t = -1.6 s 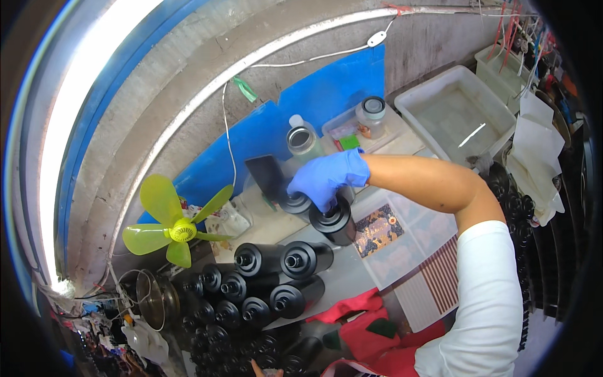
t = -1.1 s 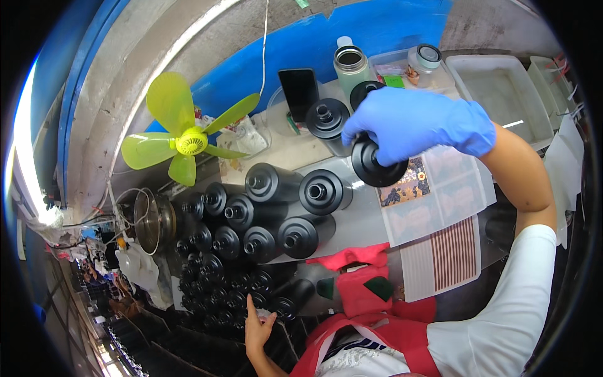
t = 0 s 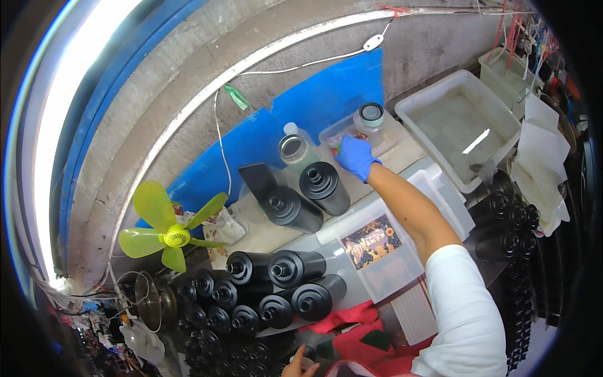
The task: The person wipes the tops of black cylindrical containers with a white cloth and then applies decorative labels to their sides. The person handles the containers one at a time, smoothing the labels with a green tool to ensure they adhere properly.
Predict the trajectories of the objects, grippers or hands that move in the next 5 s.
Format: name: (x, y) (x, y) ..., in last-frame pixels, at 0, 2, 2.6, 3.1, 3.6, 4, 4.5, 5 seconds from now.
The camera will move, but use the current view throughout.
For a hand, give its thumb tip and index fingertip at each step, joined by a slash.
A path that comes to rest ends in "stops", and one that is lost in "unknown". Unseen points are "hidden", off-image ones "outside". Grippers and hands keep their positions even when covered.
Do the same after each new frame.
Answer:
dark green scraper: (375, 339) (375, 339) (375, 339) (375, 339) (375, 339) (375, 340) (421, 335) (418, 352)
left hand: (317, 367)/(303, 346) (346, 342)/(341, 331) (360, 351)/(350, 352) (371, 351)/(362, 350) (376, 356)/(370, 344) (366, 369)/(366, 361) outside (290, 371)/(284, 374)

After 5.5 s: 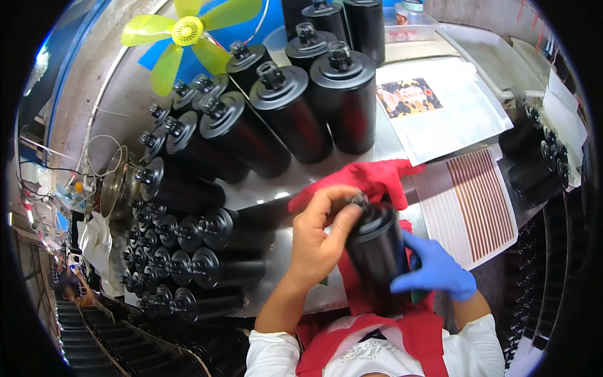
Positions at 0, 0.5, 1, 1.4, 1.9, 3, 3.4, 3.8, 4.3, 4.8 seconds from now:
black cylindrical bottle: (379, 254) (365, 239) (364, 231) (360, 236) (352, 241) (369, 239) (367, 243) (365, 242) (378, 241) (378, 241)
dark green scraper: (415, 264) (411, 283) (471, 271) (551, 185) (546, 179) (445, 92) (436, 85) (433, 81) (497, 202) (483, 301)
decorative patterned label: (408, 97) (408, 97) (408, 97) (408, 97) (408, 97) (408, 92) (405, 85) (413, 77) (432, 145) (431, 313)
left hand: (358, 220)/(352, 199) (369, 260)/(349, 229) (361, 251)/(353, 224) (357, 256)/(349, 226) (348, 259)/(338, 234) (366, 260)/(349, 229) (363, 261)/(348, 230) (358, 258)/(347, 230) (422, 250)/(384, 169) (409, 292)/(406, 288)
right hand: (391, 288)/(391, 230) (390, 263)/(392, 226) (457, 241)/(453, 227) (558, 158)/(560, 152) (548, 154)/(551, 155) (425, 89)/(430, 63) (420, 80)/(422, 63) (421, 59)/(423, 59) (475, 173)/(478, 157) (455, 289)/(455, 271)

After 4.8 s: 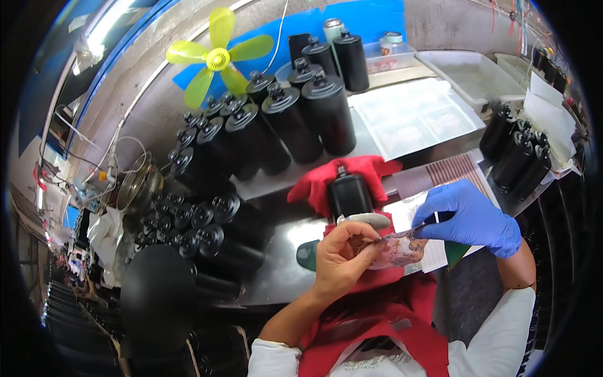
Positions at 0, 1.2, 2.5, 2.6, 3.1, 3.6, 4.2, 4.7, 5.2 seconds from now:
dark green scraper: (456, 252) (428, 288) hidden hidden hidden (399, 233) (390, 217) stops
decorative patterned label: (396, 251) (367, 272) (363, 249) (386, 239) (375, 236) (358, 234) (355, 218) stops
left hand: (379, 246)/(375, 238) (370, 287)/(359, 234) (321, 265)/(283, 246) (331, 254)/(306, 227) (363, 298)/(354, 230) (338, 216)/(337, 213) (330, 201)/(329, 198) stops
right hand: (422, 239)/(418, 222) (401, 264)/(398, 255) (401, 250)/(400, 241) (424, 237)/(425, 229) (419, 248)/(421, 240) (373, 204)/(374, 203) (367, 189)/(369, 192) stops

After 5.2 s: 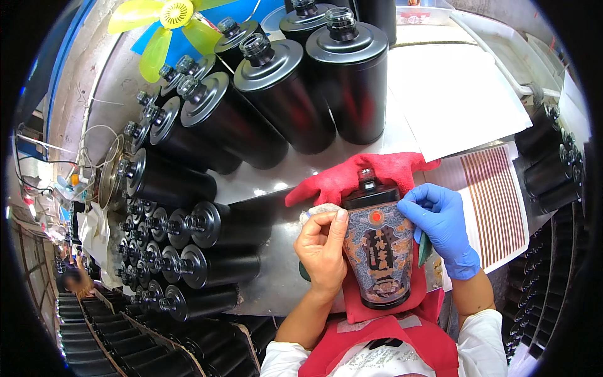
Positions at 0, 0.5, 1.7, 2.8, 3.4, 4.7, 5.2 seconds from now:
dark green scraper: (425, 248) (423, 247) (441, 298) (430, 306) (423, 260) (418, 248) (435, 312)
left hand: (341, 216)/(341, 215) (342, 214)/(341, 213) (362, 292)/(360, 295) (364, 291)/(358, 295) (351, 230)/(345, 223) (350, 212)/(345, 210) (366, 294)/(358, 290)
right hand: (401, 206)/(401, 204) (397, 205)/(398, 203) (422, 264)/(419, 260) (405, 286)/(409, 284) (401, 218)/(402, 214) (397, 201)/(397, 200) (407, 289)/(411, 284)

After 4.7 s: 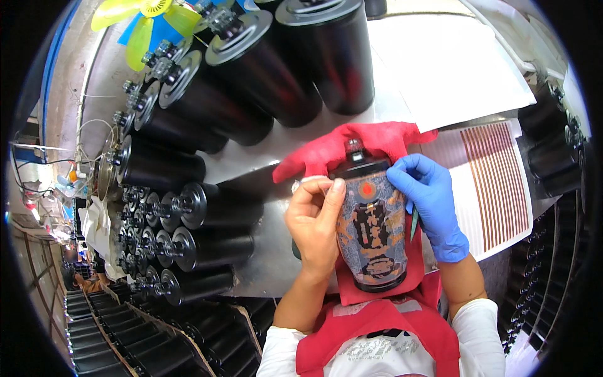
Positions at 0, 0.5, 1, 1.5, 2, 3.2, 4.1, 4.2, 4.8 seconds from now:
dark green scraper: (415, 224) (433, 295) (429, 293) (423, 282) (414, 268) hidden (431, 287) (433, 281) (427, 276)
decorative patterned label: (371, 229) (371, 223) (373, 220) (372, 218) (371, 225) (380, 218) (368, 222) stops
left hand: (338, 184)/(333, 182) (359, 273)/(352, 268) (358, 272)/(351, 275) (381, 257)/(343, 206) (373, 239)/(324, 183) (378, 285)/(344, 232) (353, 236)/(330, 185) (354, 237)/(327, 184) (347, 237)/(319, 187)
right hand: (390, 172)/(391, 171) (403, 269)/(408, 264) (402, 261)/(408, 260) (380, 284)/(400, 219) (389, 230)/(406, 161) (408, 234)/(404, 207) (393, 262)/(392, 213) (396, 258)/(393, 212) (386, 246)/(382, 224)

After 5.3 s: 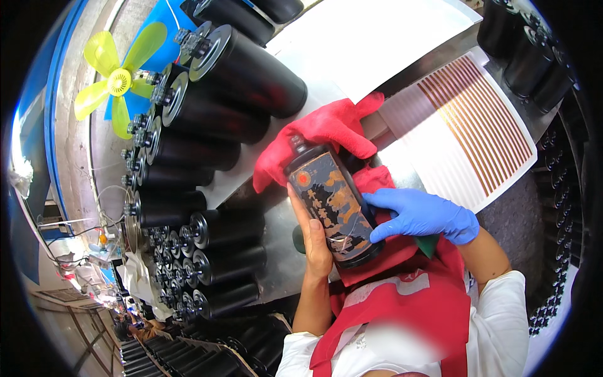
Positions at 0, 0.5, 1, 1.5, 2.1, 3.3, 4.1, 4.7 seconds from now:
left hand: (313, 218)/(291, 187) (343, 223)/(291, 188) (366, 236)/(297, 192) (346, 230)/(294, 190) (341, 227)/(296, 188) (315, 213)/(292, 176) (366, 235)/(299, 193) (339, 226)/(293, 188)
right hand: (371, 238)/(362, 204) (370, 237)/(361, 201) (372, 240)/(361, 205) (364, 218)/(361, 206) (365, 226)/(358, 204) (374, 234)/(366, 200) (363, 210)/(359, 209) (360, 210)/(355, 206)

